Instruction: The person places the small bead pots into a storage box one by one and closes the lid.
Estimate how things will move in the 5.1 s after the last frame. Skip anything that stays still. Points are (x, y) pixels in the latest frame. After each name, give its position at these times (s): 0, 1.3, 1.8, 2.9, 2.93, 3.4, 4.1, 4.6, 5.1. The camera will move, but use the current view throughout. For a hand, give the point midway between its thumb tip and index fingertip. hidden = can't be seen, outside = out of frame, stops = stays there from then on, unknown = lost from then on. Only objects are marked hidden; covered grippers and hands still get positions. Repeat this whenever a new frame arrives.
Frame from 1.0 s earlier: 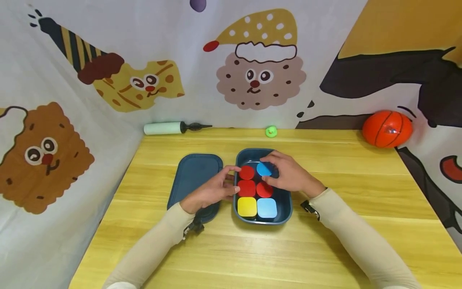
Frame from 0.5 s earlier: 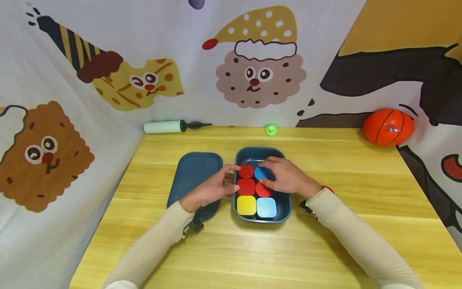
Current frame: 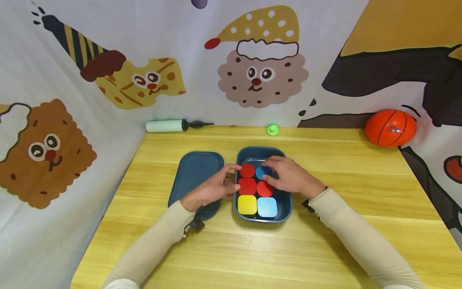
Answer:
round red bead pot: (328, 193) (328, 193) (326, 195) (306, 165) (304, 162) (277, 152) (256, 155) (254, 159) (254, 159)
right hand: (264, 173) (318, 179) (324, 195) (306, 164) (304, 163) (277, 153) (257, 156) (255, 161) (259, 159)

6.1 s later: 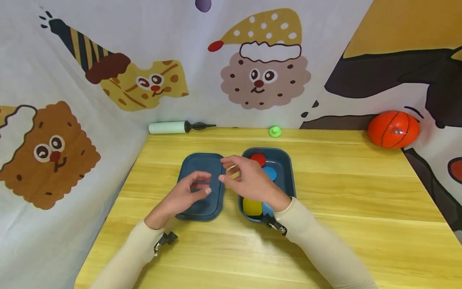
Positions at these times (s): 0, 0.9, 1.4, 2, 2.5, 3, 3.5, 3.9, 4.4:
dark blue storage box lid: (201, 185) (201, 185) (198, 186) (192, 179) (214, 178) (245, 163) (269, 140) (266, 147) (264, 178)
left hand: (212, 183) (173, 190) (172, 193) (165, 190) (185, 187) (213, 173) (235, 155) (239, 149) (238, 149)
right hand: (221, 171) (209, 193) (214, 195) (217, 186) (245, 171) (274, 154) (302, 137) (301, 159) (297, 185)

